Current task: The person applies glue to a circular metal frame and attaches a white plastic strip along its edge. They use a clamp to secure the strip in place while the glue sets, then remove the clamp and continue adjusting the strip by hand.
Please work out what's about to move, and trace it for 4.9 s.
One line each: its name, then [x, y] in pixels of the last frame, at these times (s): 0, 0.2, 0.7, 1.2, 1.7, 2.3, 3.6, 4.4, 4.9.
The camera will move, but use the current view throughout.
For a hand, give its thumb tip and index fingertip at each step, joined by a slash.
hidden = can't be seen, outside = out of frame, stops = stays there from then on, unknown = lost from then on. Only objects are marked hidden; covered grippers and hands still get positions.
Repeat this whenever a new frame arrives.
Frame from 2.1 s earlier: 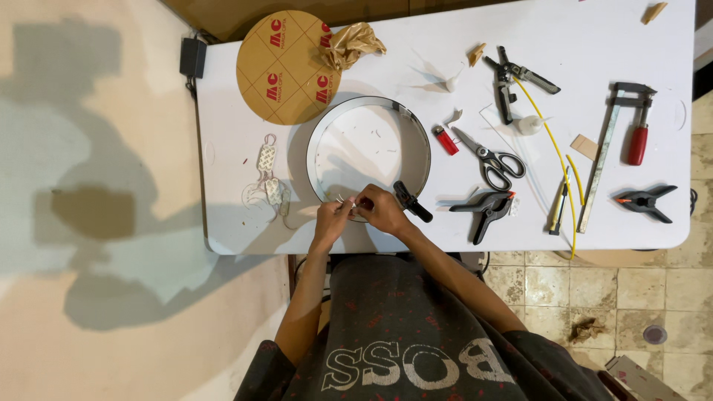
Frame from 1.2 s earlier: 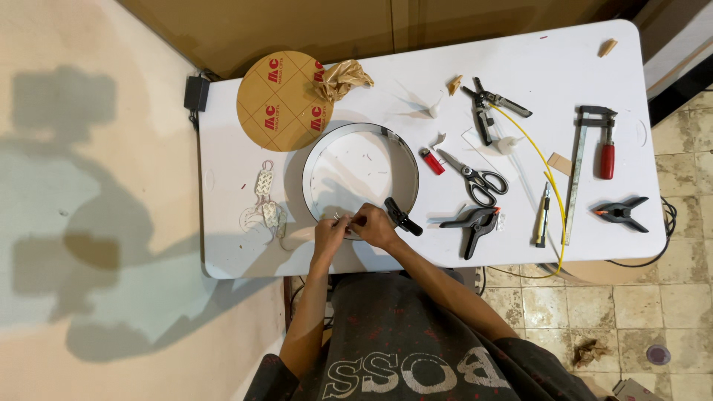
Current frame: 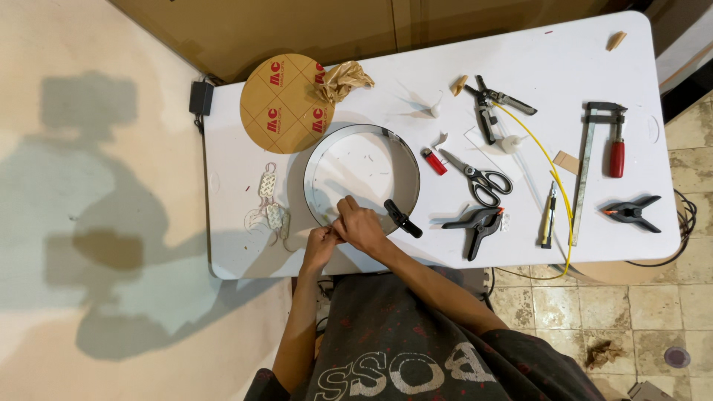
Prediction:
white LED module strip with wires: [332, 231] [332, 234] [335, 237] [332, 238] [334, 240] [346, 220] [345, 226] [339, 216] [349, 217]
small peeled adhesive backing paper: hidden hidden hidden hidden [340, 234] [484, 178] [456, 180] stops
left hand: [343, 227]/[349, 239] [333, 239]/[343, 246] [339, 233]/[342, 248] [345, 234]/[348, 248] [338, 236]/[346, 243] [340, 212]/[348, 211] [346, 230]/[348, 223] [345, 219]/[344, 219] [347, 211]/[338, 224]
right hand: [339, 219]/[344, 217] [334, 235]/[340, 229] [347, 235]/[339, 228] [343, 251]/[338, 235] [340, 231]/[334, 227] [479, 179]/[477, 171] [379, 246]/[374, 235] [348, 221]/[346, 214] [390, 256]/[383, 246]

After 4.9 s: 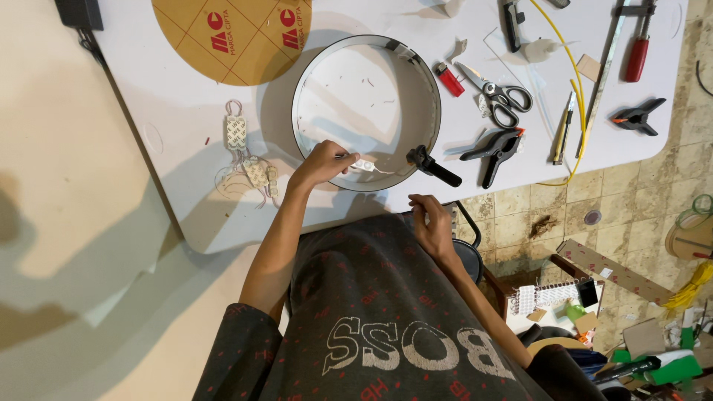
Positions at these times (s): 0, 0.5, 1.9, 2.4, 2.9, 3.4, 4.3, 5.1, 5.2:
white LED module strip with wires: [360, 165] [353, 162] [357, 174] [363, 174] [363, 174] [365, 182] [366, 174] [370, 182] [370, 181]
left hand: [357, 158]/[347, 175] [352, 169]/[359, 166] [358, 185]/[358, 168] [361, 181]/[354, 173] [361, 174]/[355, 171] [365, 185]/[360, 183] [362, 177]/[357, 181] [367, 184]/[359, 184] [368, 188]/[359, 187]
right hand: [418, 205]/[409, 195] [363, 168]/[361, 163] [364, 178]/[367, 167] [373, 190]/[376, 176] [378, 175]/[377, 171] [385, 194]/[381, 189] [386, 173]/[384, 173] [389, 186]/[382, 184] [391, 187]/[387, 184]

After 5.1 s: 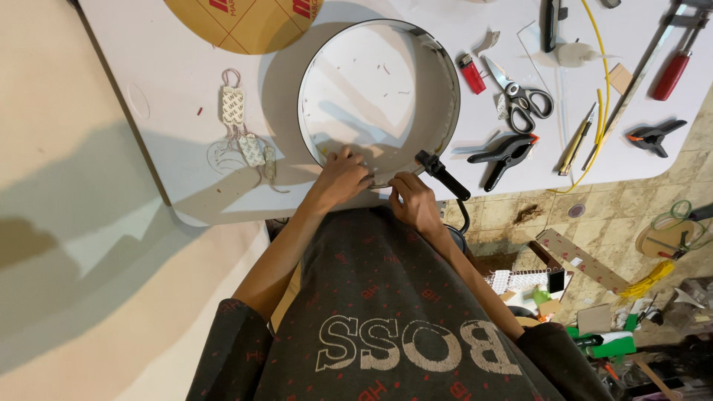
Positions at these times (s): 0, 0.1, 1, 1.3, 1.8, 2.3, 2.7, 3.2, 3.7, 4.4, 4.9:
left hand: [371, 179]/[362, 176] [371, 181]/[361, 178] [389, 179]/[380, 178] [386, 181]/[377, 180] [378, 173]/[371, 179] [381, 178]/[368, 184] [373, 167]/[366, 189] [369, 167]/[369, 176] [371, 161]/[360, 181] [361, 166]/[362, 173] [358, 175]/[362, 172]
right hand: [394, 186]/[388, 184] [396, 187]/[392, 184] [400, 184]/[397, 181] [401, 185]/[409, 170] [407, 190]/[410, 179] [382, 176]/[379, 172] [396, 197]/[396, 188] [384, 184]/[386, 175] [400, 175]/[399, 171] stops

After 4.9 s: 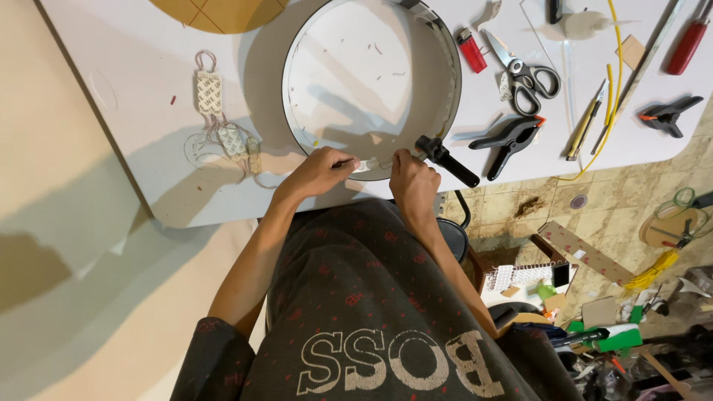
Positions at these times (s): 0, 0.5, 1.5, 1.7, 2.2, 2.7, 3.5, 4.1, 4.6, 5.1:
white LED module strip with wires: [359, 166] [362, 164] [354, 168] [364, 160] [366, 164] [367, 162] [372, 170] [385, 168] stops
left hand: [350, 165]/[354, 162] [350, 158]/[346, 175] [349, 176]/[340, 160] [361, 168]/[372, 151] [361, 171]/[358, 167] [362, 172]/[360, 164] [367, 174]/[362, 162] [382, 171]/[377, 162] stops
right hand: [397, 159]/[398, 159] [405, 196]/[399, 188] [371, 165]/[367, 167] [369, 164]/[367, 167] [399, 174]/[400, 162] [388, 164]/[386, 163] [396, 176]/[390, 173] stops

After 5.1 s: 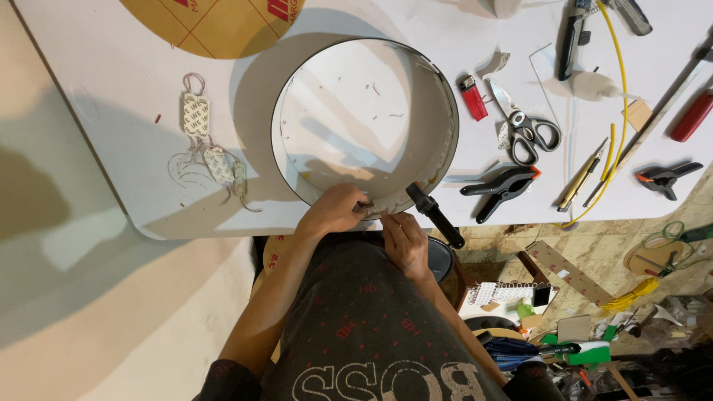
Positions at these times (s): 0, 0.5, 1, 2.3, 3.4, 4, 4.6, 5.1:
left hand: [371, 212]/[367, 198] [372, 209]/[368, 200] [359, 221]/[365, 212] [360, 211]/[366, 207] [352, 217]/[366, 193] [368, 210]/[370, 203] stops
right hand: [384, 217]/[383, 217] [384, 216]/[382, 217] [385, 216]/[382, 217] [381, 221]/[377, 215] [378, 227]/[378, 212] [388, 219]/[402, 201] stops

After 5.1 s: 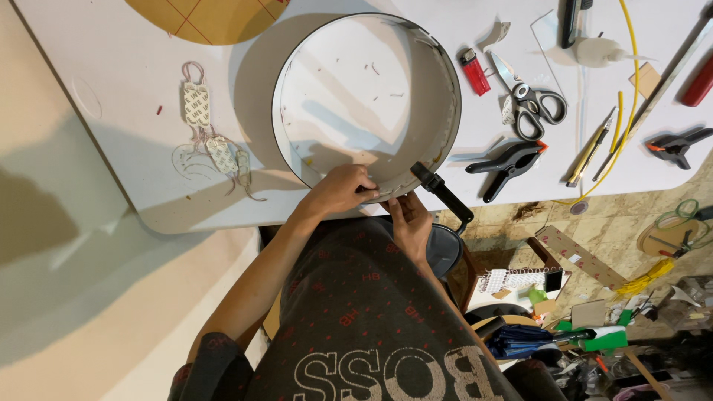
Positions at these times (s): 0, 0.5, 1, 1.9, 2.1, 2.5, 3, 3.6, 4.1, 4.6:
left hand: [376, 194]/[377, 188] [369, 197]/[375, 193] [367, 194]/[375, 193] [369, 192]/[374, 192] [368, 195]/[371, 192] [372, 194]/[379, 189] [369, 193]/[376, 187] [369, 193]/[376, 188] [373, 205]/[376, 191] [360, 198]/[368, 192]
right hand: [392, 200]/[403, 184] [391, 201]/[399, 184] [392, 200]/[401, 183] [393, 199]/[403, 182] [393, 200]/[403, 183] [393, 199]/[402, 180] [392, 197]/[403, 180] [394, 198]/[403, 181] [393, 199]/[402, 180] [384, 224]/[378, 214]

